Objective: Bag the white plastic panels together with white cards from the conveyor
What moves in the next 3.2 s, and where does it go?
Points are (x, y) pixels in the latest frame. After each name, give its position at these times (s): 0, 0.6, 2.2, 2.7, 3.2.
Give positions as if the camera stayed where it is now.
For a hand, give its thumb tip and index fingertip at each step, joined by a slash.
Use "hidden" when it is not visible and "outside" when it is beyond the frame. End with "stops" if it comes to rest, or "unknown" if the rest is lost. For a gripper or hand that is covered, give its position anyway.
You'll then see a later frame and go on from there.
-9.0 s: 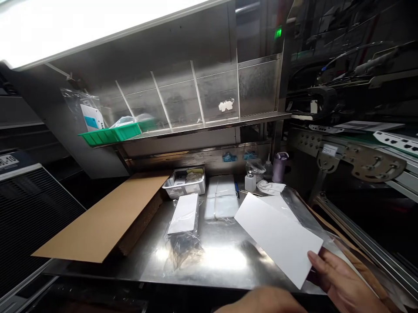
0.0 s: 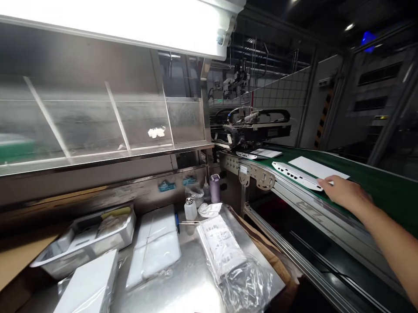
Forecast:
white plastic panel: (297, 176) (279, 190) (207, 306) (206, 300) outside
right hand: (321, 176)/(322, 181) (302, 202)/(302, 193) (237, 297)/(227, 295) (235, 299)/(218, 301) outside

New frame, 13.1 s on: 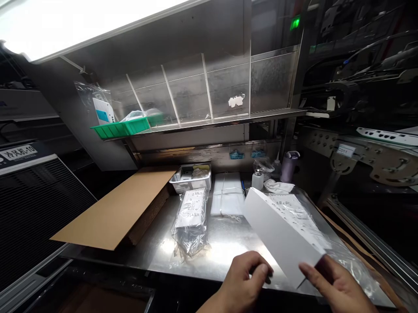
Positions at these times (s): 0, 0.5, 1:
white plastic panel: (282, 235) (263, 228) (266, 229)
left hand: (269, 269)/(275, 273) (249, 259)/(249, 235) (245, 252)/(250, 239)
right hand: (301, 260)/(292, 248) (264, 264)/(253, 243) (261, 266)/(250, 243)

